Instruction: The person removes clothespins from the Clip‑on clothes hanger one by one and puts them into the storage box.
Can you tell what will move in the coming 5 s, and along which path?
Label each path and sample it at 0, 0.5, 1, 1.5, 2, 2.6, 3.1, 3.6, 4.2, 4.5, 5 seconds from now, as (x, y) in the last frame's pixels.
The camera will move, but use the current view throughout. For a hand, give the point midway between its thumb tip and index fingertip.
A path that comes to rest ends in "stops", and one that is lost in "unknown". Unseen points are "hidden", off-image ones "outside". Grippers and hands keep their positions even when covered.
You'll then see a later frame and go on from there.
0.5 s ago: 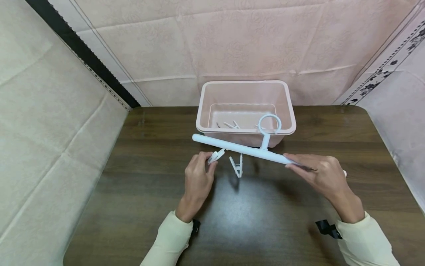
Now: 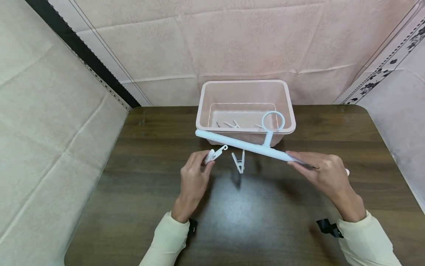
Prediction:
white clothespin with hook: (213, 155) (213, 153) (210, 147) (209, 136) (209, 125) (211, 120) (213, 117) (210, 120) hidden hidden hidden
left hand: (211, 157) (209, 153) (206, 146) (205, 134) (204, 122) (207, 118) (209, 115) (209, 116) (210, 119) (211, 119) (213, 121)

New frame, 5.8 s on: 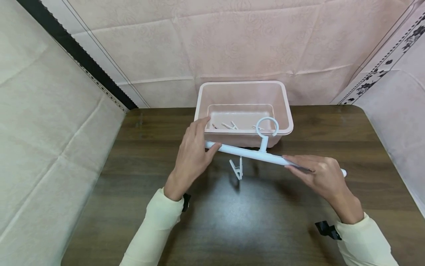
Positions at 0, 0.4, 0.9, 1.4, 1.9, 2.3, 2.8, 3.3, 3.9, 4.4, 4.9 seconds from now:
pale blue clothespin with hook: (238, 170) (238, 170) (238, 170) (238, 170) (238, 170) (235, 163) (233, 165) (229, 166) stops
left hand: (213, 132) (215, 139) (218, 148) (225, 158) (234, 162) (235, 162) (233, 164) (230, 165) stops

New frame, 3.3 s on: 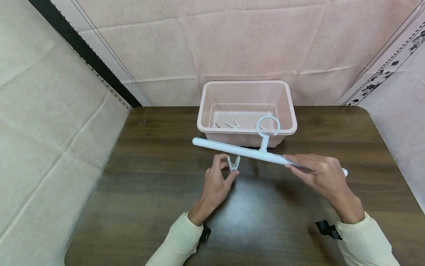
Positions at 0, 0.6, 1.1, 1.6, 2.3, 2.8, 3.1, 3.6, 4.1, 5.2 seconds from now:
pale blue clothespin with hook: (234, 165) (231, 166) (231, 165) (233, 164) (232, 162) (231, 163) (231, 162) (230, 162) (230, 162) (215, 140)
left hand: (233, 164) (231, 164) (231, 165) (230, 167) (230, 165) (228, 166) (228, 166) (227, 166) (226, 165) (207, 141)

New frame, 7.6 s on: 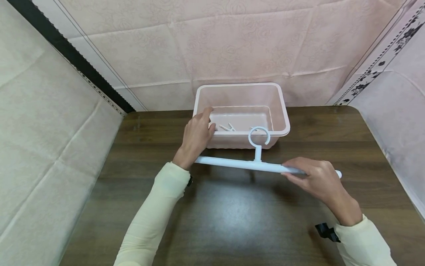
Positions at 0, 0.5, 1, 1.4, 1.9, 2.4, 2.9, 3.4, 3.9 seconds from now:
light blue plastic hanger: (258, 166) (258, 165) (260, 167) (260, 167) (260, 168) (257, 169) (253, 176) (248, 183) hidden
left hand: (212, 117) (212, 118) (212, 123) (209, 128) (207, 131) (210, 139) (211, 150) (215, 158) unknown
right hand: (282, 170) (282, 169) (285, 173) (285, 173) (285, 174) (282, 174) (279, 179) (273, 186) unknown

